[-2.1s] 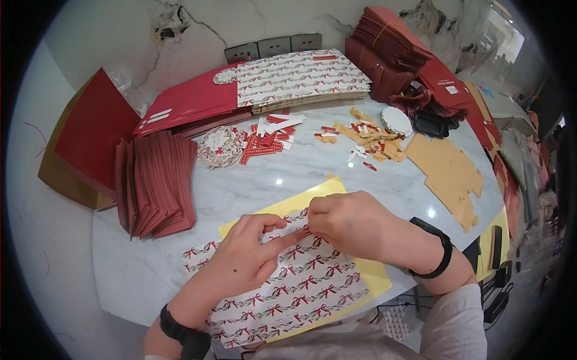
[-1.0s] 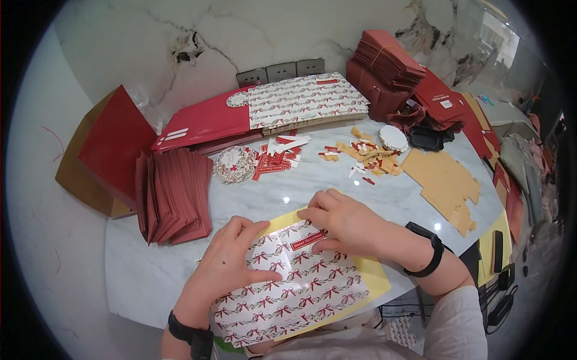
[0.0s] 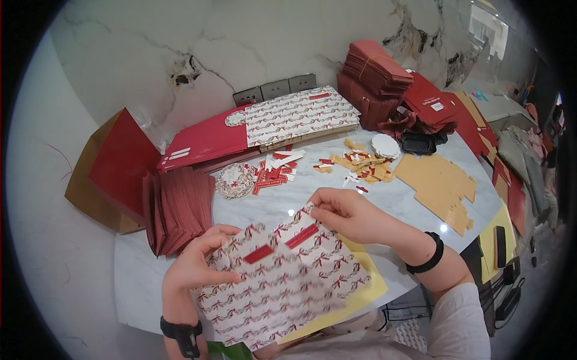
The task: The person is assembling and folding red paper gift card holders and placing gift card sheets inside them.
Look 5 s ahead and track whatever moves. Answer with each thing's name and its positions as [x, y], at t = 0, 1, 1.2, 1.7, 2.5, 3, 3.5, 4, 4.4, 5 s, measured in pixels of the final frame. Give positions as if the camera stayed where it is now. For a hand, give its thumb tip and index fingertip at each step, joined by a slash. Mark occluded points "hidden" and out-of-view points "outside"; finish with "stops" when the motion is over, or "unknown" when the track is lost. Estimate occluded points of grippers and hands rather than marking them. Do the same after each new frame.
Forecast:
white bow-patterned card sheets with red labels: [281, 279] [152, 133] [279, 79] [307, 79] stops
red money wallet holder with slots: [432, 103] [432, 103] [432, 103] [432, 103] [431, 99] [405, 4] [260, 179] [239, 161] [236, 167] [241, 169]
left hand: [242, 277]/[235, 253] [219, 224]/[196, 191] [259, 233]/[239, 197] [247, 230]/[222, 198] unknown
right hand: [310, 218]/[312, 218] [367, 100]/[358, 82] [359, 80]/[365, 61] [427, 82]/[434, 74] [420, 113]/[422, 112] [452, 38]/[453, 32] [315, 98]/[314, 88] [318, 121]/[319, 97] [320, 140]/[311, 103] [321, 136]/[316, 102]

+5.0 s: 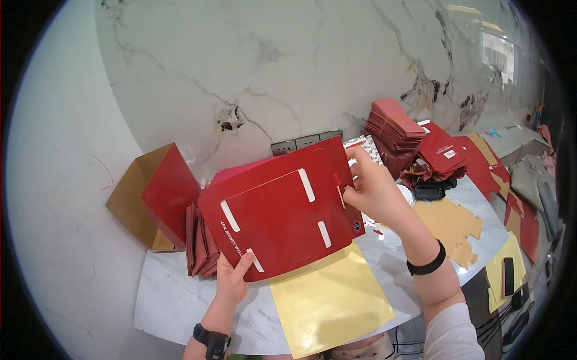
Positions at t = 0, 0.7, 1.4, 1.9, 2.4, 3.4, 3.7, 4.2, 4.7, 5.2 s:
red money wallet holder with slots: [281, 211] [278, 206] [261, 197] [257, 194] [262, 205] [273, 202] [268, 196] [278, 208] [274, 218] [288, 234]
left hand: [250, 253]/[245, 237] [241, 248]/[237, 231] [234, 244]/[227, 225] [233, 244]/[228, 227] [239, 246]/[229, 228] [269, 272]/[259, 250] [258, 262]/[248, 248] [241, 257]/[232, 237] [219, 255]/[231, 239] [193, 243]/[174, 226]
right hand: [347, 188]/[344, 161] [366, 171]/[363, 170] [335, 202]/[342, 193] [324, 197]/[339, 168] [318, 215]/[319, 205] [330, 180]/[314, 192] [327, 191]/[311, 184] [336, 262]/[309, 224] [325, 234]/[318, 224] [339, 204]/[326, 187]

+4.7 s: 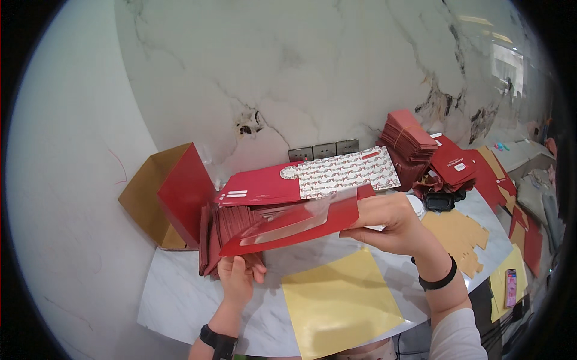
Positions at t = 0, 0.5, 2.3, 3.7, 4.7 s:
red money wallet holder with slots: [296, 222] [309, 233] [316, 247] [335, 259] [338, 265]
left hand: [236, 257]/[247, 241] [212, 243]/[194, 226] [308, 237]/[308, 214] [285, 243]/[283, 198] [284, 239]/[285, 225]
right hand: [347, 238]/[340, 229] [362, 210]/[348, 194] [336, 230]/[336, 213] [359, 213]/[358, 207] [354, 232]/[351, 222]

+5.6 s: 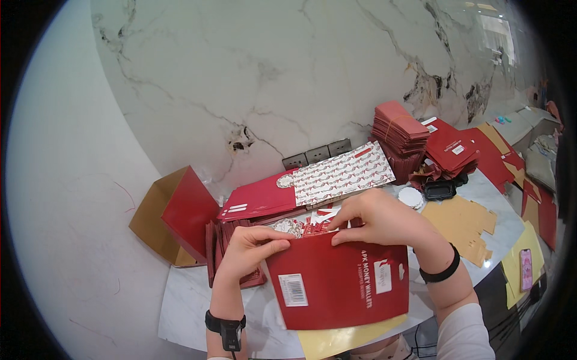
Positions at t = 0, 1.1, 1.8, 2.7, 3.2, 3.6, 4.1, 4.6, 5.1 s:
red money wallet holder with slots: [334, 278] [329, 259] [295, 251] [309, 268] [305, 278] [302, 280] [299, 276] [309, 275] [307, 266]
left hand: [286, 244]/[291, 237] [264, 246]/[270, 241] [252, 248]/[259, 243] [268, 253]/[272, 230] [302, 253]/[299, 227] [300, 254]/[300, 230] [293, 247]/[294, 226] [293, 260]/[295, 237] [250, 234]/[255, 216]
right hand: [337, 241]/[339, 231] [343, 190]/[340, 192] [336, 269]/[326, 247] [321, 226]/[316, 230] [312, 251]/[311, 250] [309, 250]/[312, 254] [318, 225]/[323, 213] [328, 230]/[327, 225] [334, 218]/[333, 214]

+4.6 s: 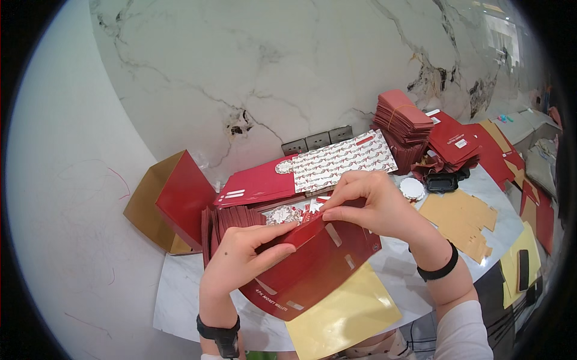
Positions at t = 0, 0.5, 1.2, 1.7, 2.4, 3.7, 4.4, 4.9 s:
red money wallet holder with slots: [308, 265] [306, 256] [305, 242] [314, 257] [317, 267] [327, 263] [328, 255] [326, 260]
left hand: [292, 249]/[294, 225] [247, 220]/[253, 201] [238, 223]/[242, 199] [248, 249]/[255, 218] [278, 234]/[274, 223] [304, 268]/[313, 232] [308, 255]/[312, 236] [304, 258]/[309, 246]
right hand: [329, 218]/[328, 212] [336, 206]/[335, 201] [352, 178]/[351, 178] [344, 188]/[344, 188] [335, 235]/[333, 216] [330, 248]/[323, 226] [339, 252]/[320, 230] [339, 259]/[323, 242]

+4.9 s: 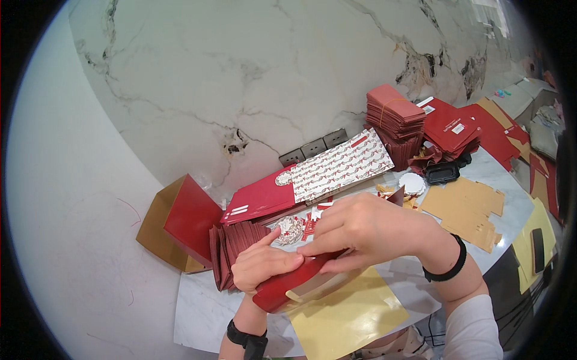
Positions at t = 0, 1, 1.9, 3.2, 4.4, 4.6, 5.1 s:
red money wallet holder with slots: [317, 273] [327, 272] [317, 276] [279, 213] [277, 252] [286, 267] [300, 274]
left hand: [296, 272]/[300, 260] [256, 276]/[265, 232] [230, 231]/[232, 223] [202, 211]/[217, 206] [211, 236]/[195, 213] [226, 250]/[215, 229] [246, 266]/[235, 250]
right hand: [330, 271]/[312, 256] [328, 248]/[317, 234] [335, 215]/[336, 209] [312, 268]/[285, 251] [326, 213]/[321, 164] [327, 231]/[320, 192] [331, 243]/[323, 207]

